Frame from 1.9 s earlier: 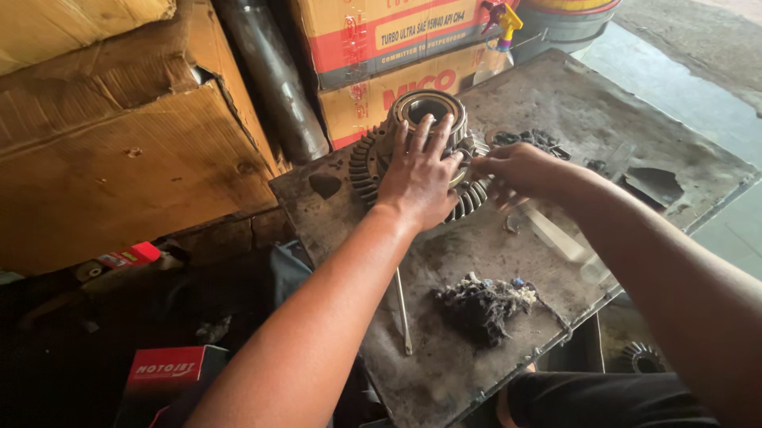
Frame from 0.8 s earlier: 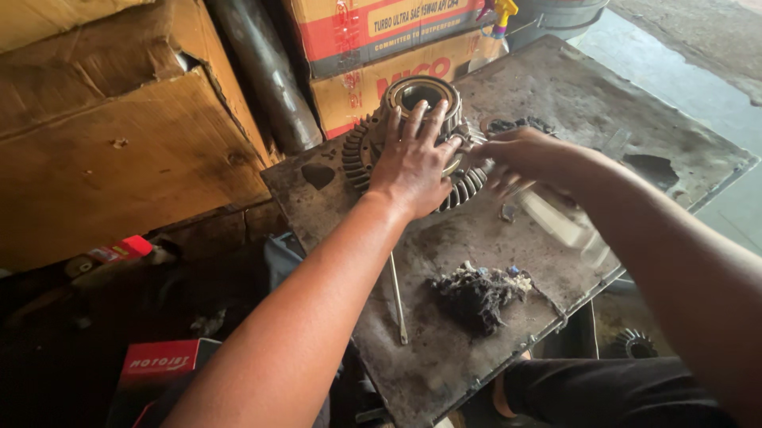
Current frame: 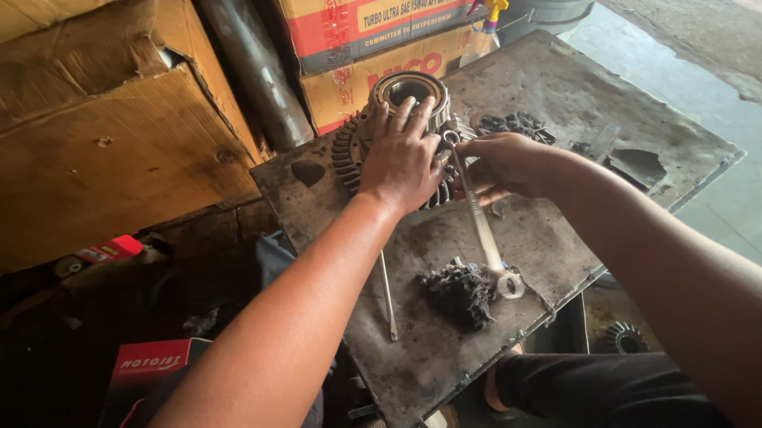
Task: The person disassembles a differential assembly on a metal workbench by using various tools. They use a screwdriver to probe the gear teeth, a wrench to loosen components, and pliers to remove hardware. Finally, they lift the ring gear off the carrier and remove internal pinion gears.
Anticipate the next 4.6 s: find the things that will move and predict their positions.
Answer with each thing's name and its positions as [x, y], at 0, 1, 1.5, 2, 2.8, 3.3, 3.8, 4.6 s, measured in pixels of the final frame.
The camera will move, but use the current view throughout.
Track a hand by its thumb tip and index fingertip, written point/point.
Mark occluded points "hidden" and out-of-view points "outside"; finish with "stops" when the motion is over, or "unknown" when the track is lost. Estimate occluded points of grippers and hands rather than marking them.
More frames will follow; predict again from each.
silver ring wrench: [479, 214] [542, 207] [536, 215] stops
left hand: [442, 162]/[436, 141] [446, 152]/[443, 142] [448, 150]/[445, 130] [443, 143]/[445, 107] [412, 157]/[403, 117] [416, 159]/[402, 106] stops
right hand: [462, 147]/[452, 159] [505, 168]/[511, 175] [500, 131]/[504, 134] [446, 158]/[453, 144] [446, 153]/[456, 145] [440, 153]/[456, 148] [444, 150]/[448, 138] [439, 147]/[452, 140]

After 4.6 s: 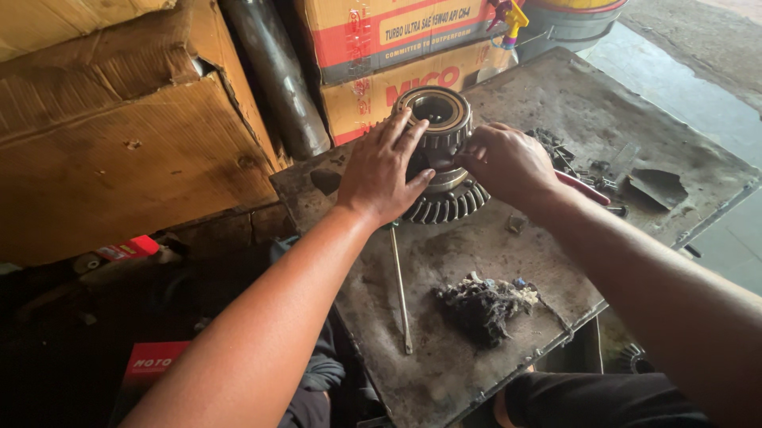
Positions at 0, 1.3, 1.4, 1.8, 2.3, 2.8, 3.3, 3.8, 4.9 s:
left hand: [432, 172]/[421, 115] [431, 175]/[420, 116] [432, 172]/[422, 113] [432, 173]/[421, 115] [431, 172]/[421, 113] [432, 173]/[422, 115] [415, 165]/[387, 151] [437, 178]/[430, 170] [429, 175]/[409, 158]

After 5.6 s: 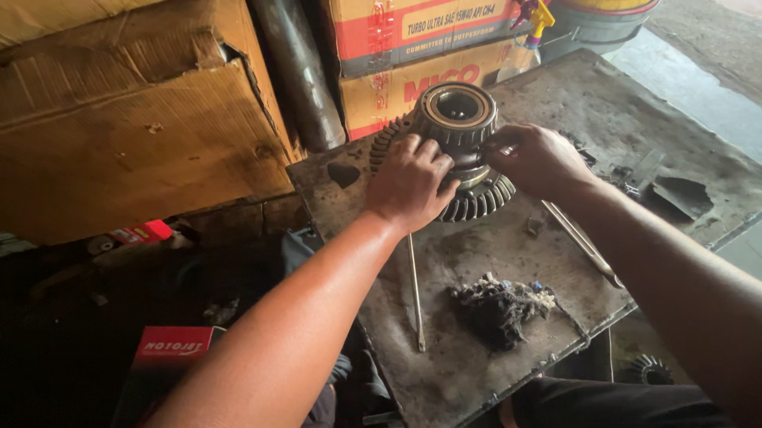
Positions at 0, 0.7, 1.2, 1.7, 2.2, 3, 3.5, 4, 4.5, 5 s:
differential assembly with ring gear: [446, 156] [446, 156] [446, 156] [446, 156] [446, 156] [454, 150] [451, 159] [449, 175] [466, 172] [457, 178]
silver ring wrench: [570, 228] [570, 228] [570, 228] [570, 228] [570, 228] [570, 228] [570, 228] [580, 239] [588, 249] [586, 191]
left hand: [456, 185]/[443, 165] [429, 164]/[409, 151] [432, 161]/[407, 150] [431, 161]/[407, 151] [432, 163]/[409, 151] [437, 107]/[387, 102] [422, 103]/[429, 112] [444, 138]/[407, 131] [480, 187]/[486, 112] [471, 189]/[399, 134]
right hand: [481, 156]/[489, 146] [479, 155]/[486, 145] [484, 157]/[487, 145] [482, 159]/[500, 146] [484, 158]/[486, 143] [492, 146]/[494, 148] [483, 118]/[496, 117] [495, 114]/[478, 132] [551, 217]/[549, 219] [547, 187]/[543, 187]

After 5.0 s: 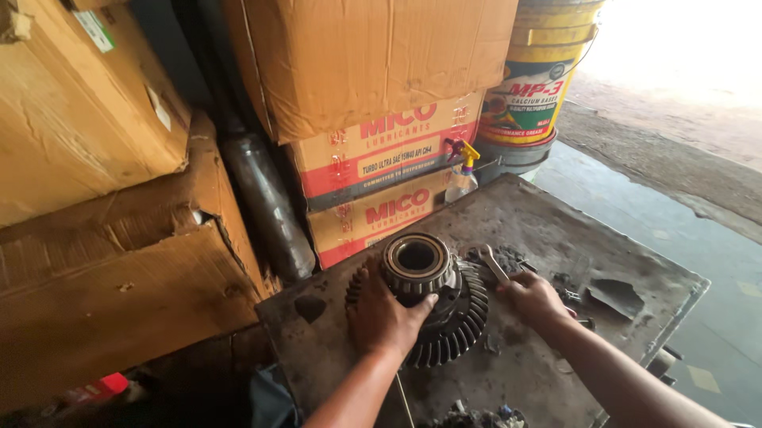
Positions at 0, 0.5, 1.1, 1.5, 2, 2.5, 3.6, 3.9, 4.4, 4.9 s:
differential assembly with ring gear: [417, 300] [405, 289] [395, 289] [389, 283] stops
silver ring wrench: [527, 297] [503, 332] [504, 343] [499, 341] [491, 304] [470, 359] [494, 337] [495, 340] [493, 306] [493, 338]
left hand: [434, 300]/[366, 255] [385, 295]/[359, 248] [360, 270]/[355, 249] [419, 311]/[426, 265] [420, 300]/[428, 276] [412, 313]/[426, 267] [416, 319]/[423, 263] [416, 317]/[420, 270] stops
right hand: [501, 286]/[499, 284] [476, 303]/[473, 304] [460, 302]/[462, 313] [442, 281]/[442, 283] [459, 286]/[460, 270] [448, 287]/[437, 295] [445, 279]/[446, 290] [440, 283]/[436, 292] [448, 277]/[461, 286] [438, 283]/[441, 292]

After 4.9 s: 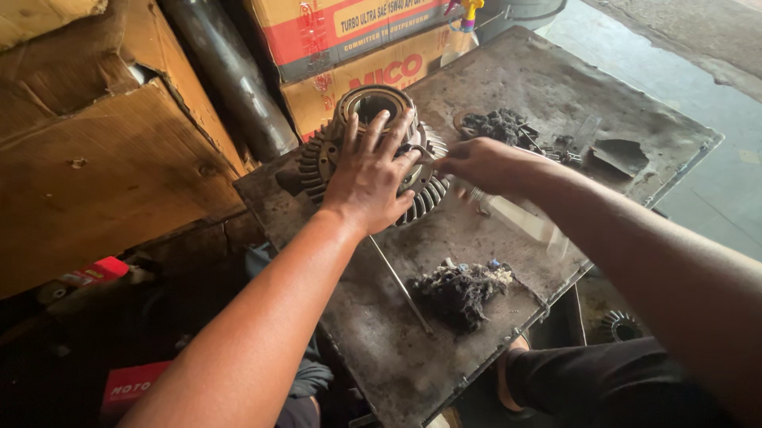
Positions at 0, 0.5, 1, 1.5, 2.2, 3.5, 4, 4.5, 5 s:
silver ring wrench: [495, 204] [468, 221] [506, 173] [427, 226] [491, 207] [442, 232] [497, 165] [446, 224] [500, 164]
right hand: [434, 164]/[437, 176] [434, 165]/[424, 172] [444, 156]/[445, 165] [420, 167]/[409, 182] [445, 164]/[440, 172] [432, 176]/[420, 185] [448, 153]/[455, 164] [429, 165]/[421, 178] [445, 148]/[455, 162]

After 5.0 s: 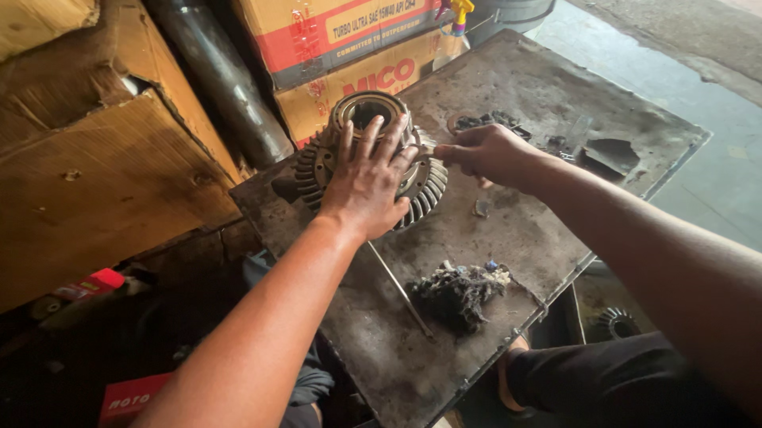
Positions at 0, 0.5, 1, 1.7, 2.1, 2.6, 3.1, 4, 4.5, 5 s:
silver ring wrench: [494, 166] [436, 234] [499, 155] [432, 223] [499, 184] [445, 232] [497, 194] [504, 159] [521, 210] [521, 210]
left hand: [409, 202]/[414, 144] [406, 201]/[410, 147] [408, 203]/[417, 137] [401, 205]/[409, 140] [408, 204]/[408, 153] [408, 203]/[410, 148] [406, 201]/[412, 149] [401, 168]/[413, 139] [396, 175]/[403, 149] [393, 162]/[399, 159]
right hand: [439, 152]/[450, 165] [420, 169]/[409, 189] [446, 147]/[459, 159] [415, 166]/[405, 179] [436, 164]/[441, 176] [426, 171]/[417, 183] [439, 160]/[441, 177] [454, 141]/[462, 150] [451, 152]/[457, 145] [414, 162]/[430, 153]

